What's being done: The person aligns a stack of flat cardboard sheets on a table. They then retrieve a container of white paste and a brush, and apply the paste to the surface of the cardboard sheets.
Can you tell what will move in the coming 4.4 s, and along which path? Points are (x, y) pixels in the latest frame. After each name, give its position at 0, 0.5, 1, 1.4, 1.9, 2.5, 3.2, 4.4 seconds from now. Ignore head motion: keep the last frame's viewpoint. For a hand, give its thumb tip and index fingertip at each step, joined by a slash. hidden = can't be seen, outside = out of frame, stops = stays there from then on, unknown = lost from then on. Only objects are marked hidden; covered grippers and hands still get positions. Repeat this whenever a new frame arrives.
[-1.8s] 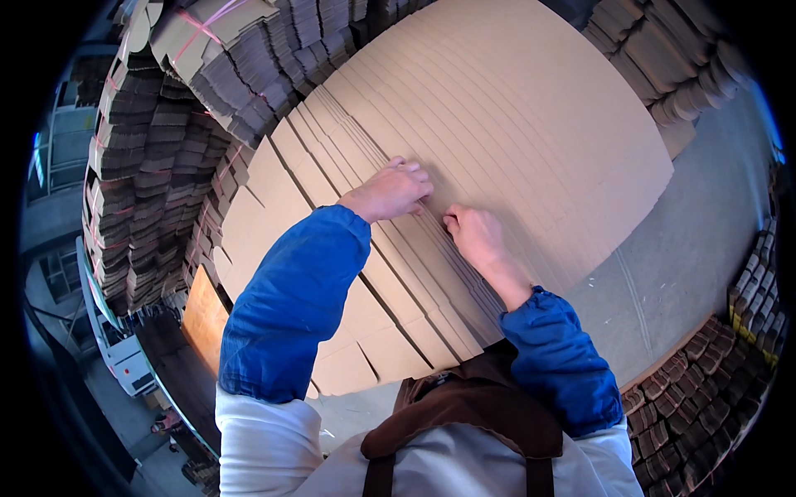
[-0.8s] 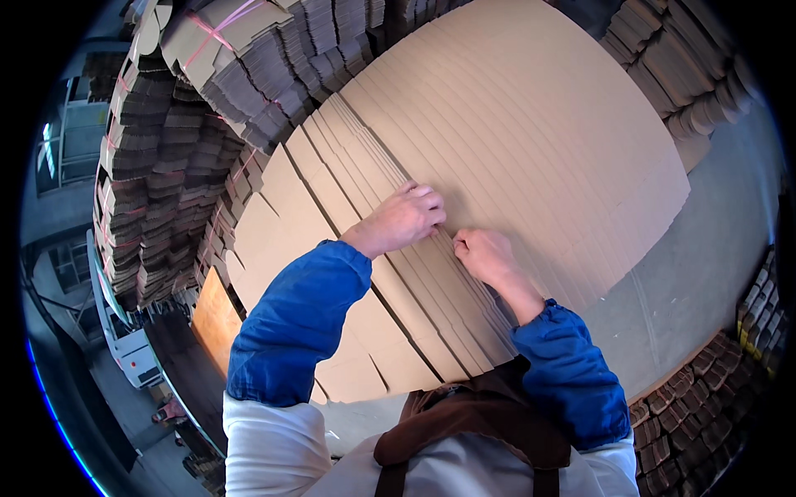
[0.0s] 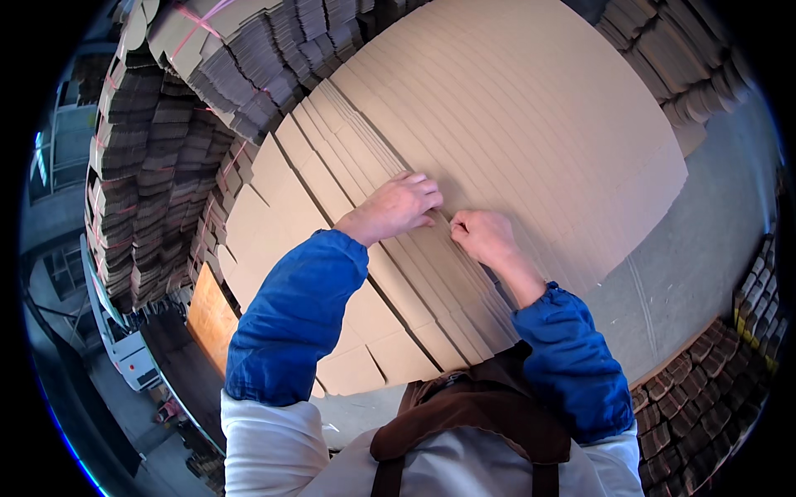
stack of flat brown cardboard sheets: (463, 191) (458, 176) (458, 170) (459, 168) (461, 167) (457, 171) (459, 202) (445, 162)
left hand: (431, 225)/(432, 210) (423, 203)/(422, 192) (420, 202)/(416, 192) (425, 196)/(420, 186) (426, 195)/(423, 186) (427, 194)/(426, 181) (426, 187)/(416, 153) (332, 93)/(329, 77)
right hand: (455, 227)/(456, 228) (456, 229)/(458, 231) (453, 232)/(457, 230) (459, 227)/(457, 223) (459, 226)/(458, 219) (462, 221)/(463, 218) (506, 267)/(513, 264) (503, 293)/(509, 291)

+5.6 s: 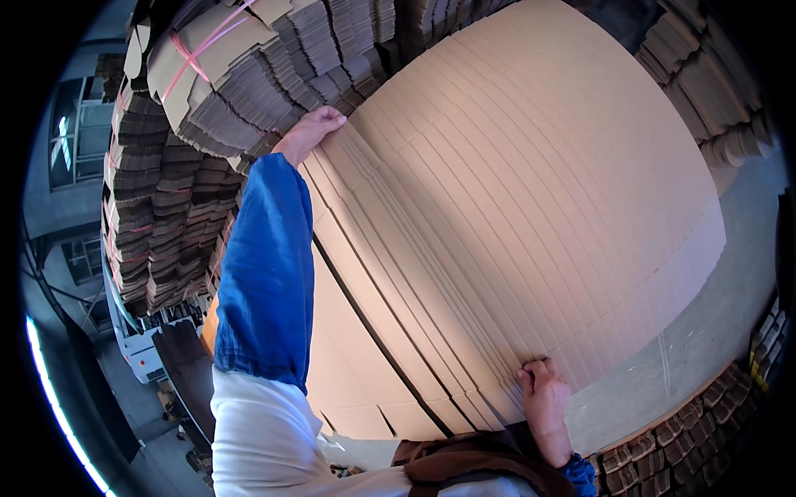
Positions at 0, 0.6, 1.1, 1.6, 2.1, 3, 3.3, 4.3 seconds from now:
stack of flat brown cardboard sheets: (473, 226) (470, 222) (470, 220) (490, 258) (494, 277) (492, 277) (487, 265) (467, 245)
left hand: (345, 119)/(343, 121) (348, 118)/(342, 121) (350, 117)/(342, 120) (410, 199)/(406, 170) (469, 281)/(444, 225) (475, 288)/(444, 225) (472, 289)/(439, 226) (469, 281)/(457, 246)
right hand: (521, 373)/(527, 373) (522, 374)/(528, 373) (521, 373)/(526, 373) (519, 368)/(526, 368) (520, 361)/(526, 361) (515, 363)/(524, 360) outside (487, 290)/(496, 253)

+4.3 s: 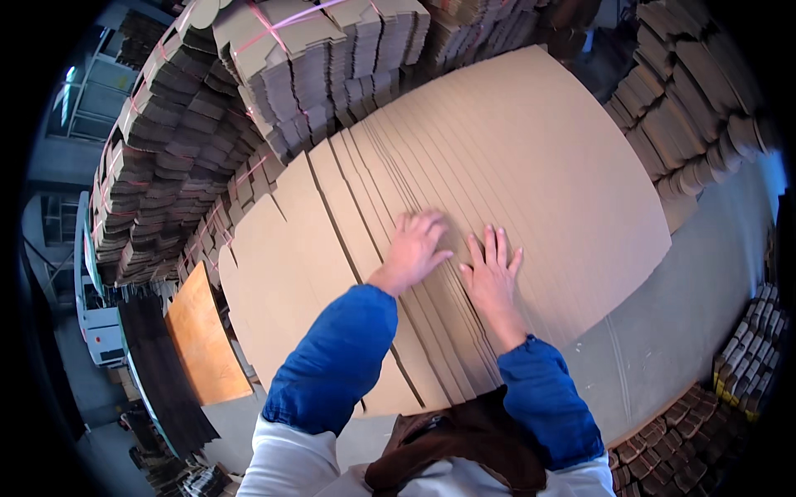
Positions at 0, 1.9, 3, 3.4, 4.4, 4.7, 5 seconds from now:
stack of flat brown cardboard sheets: (450, 226) (451, 237) (443, 236) (448, 243) (442, 239) (437, 241) (435, 241)
left hand: (450, 255)/(443, 225) (447, 262)/(439, 251) (440, 266)/(434, 257) (439, 267)/(433, 257) (437, 269)/(431, 255) (434, 272)/(430, 259) (432, 277)/(428, 262)

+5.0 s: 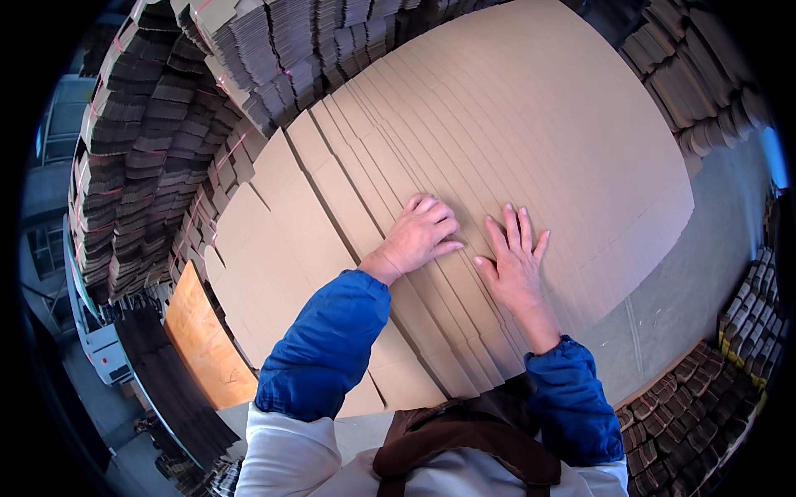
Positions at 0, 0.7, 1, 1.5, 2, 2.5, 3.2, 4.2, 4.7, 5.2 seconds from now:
stack of flat brown cardboard sheets: (458, 207) (465, 217) (466, 218) (452, 209) (452, 209) (454, 213) (449, 216) (443, 217) (442, 219) (443, 231)
left hand: (458, 249)/(452, 233) (453, 250)/(446, 235) (452, 248)/(446, 233) (450, 257)/(447, 240) (449, 259)/(445, 243) (445, 262)/(442, 245) (446, 261)/(442, 244) (413, 255)/(407, 248) (418, 252)/(412, 244) (431, 289)/(402, 228)

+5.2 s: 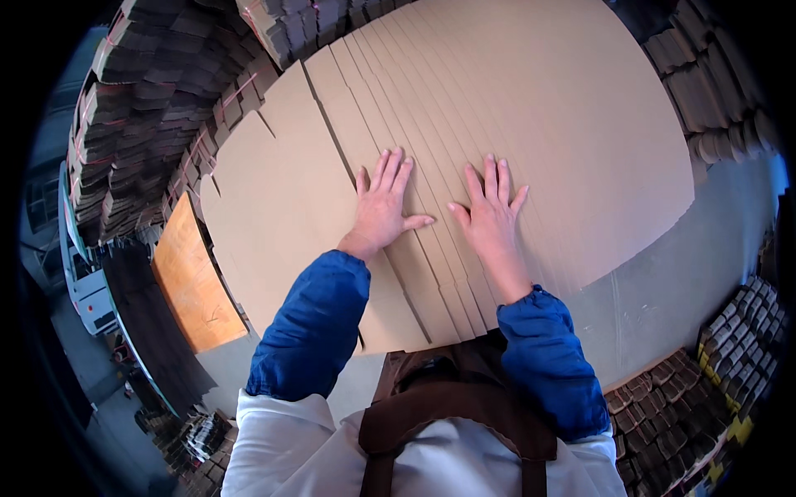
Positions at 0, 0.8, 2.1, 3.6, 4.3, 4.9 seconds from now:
stack of flat brown cardboard sheets: (448, 168) (451, 178) (453, 164) (435, 165) stops
left hand: (428, 224)/(408, 159) (425, 215)/(408, 154) (437, 213)/(417, 148) (428, 209)/(405, 142) stops

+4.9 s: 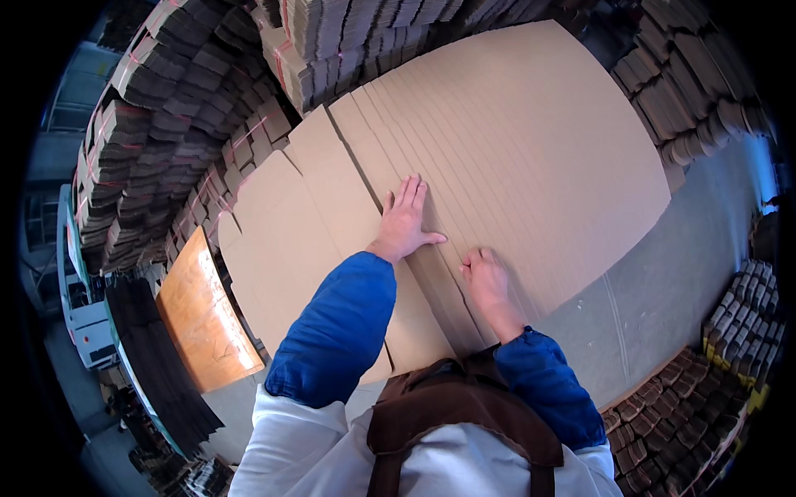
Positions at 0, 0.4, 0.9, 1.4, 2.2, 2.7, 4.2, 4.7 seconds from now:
stack of flat brown cardboard sheets: (448, 195) (444, 199) (438, 201) (443, 199) (450, 197) (446, 199) (424, 211) (425, 210)
left hand: (442, 243)/(421, 182) (429, 242)/(399, 183) (432, 243)/(402, 183) (434, 240)/(403, 180) (429, 240)/(404, 182) (430, 241)/(422, 186) (422, 235)/(400, 184) unknown
right hand: (462, 269)/(469, 264) (463, 270)/(469, 265) (463, 270)/(470, 264) (464, 269)/(469, 263) (461, 269)/(469, 263) (455, 238)/(464, 237) (448, 268)/(440, 245) (448, 269)/(440, 246)

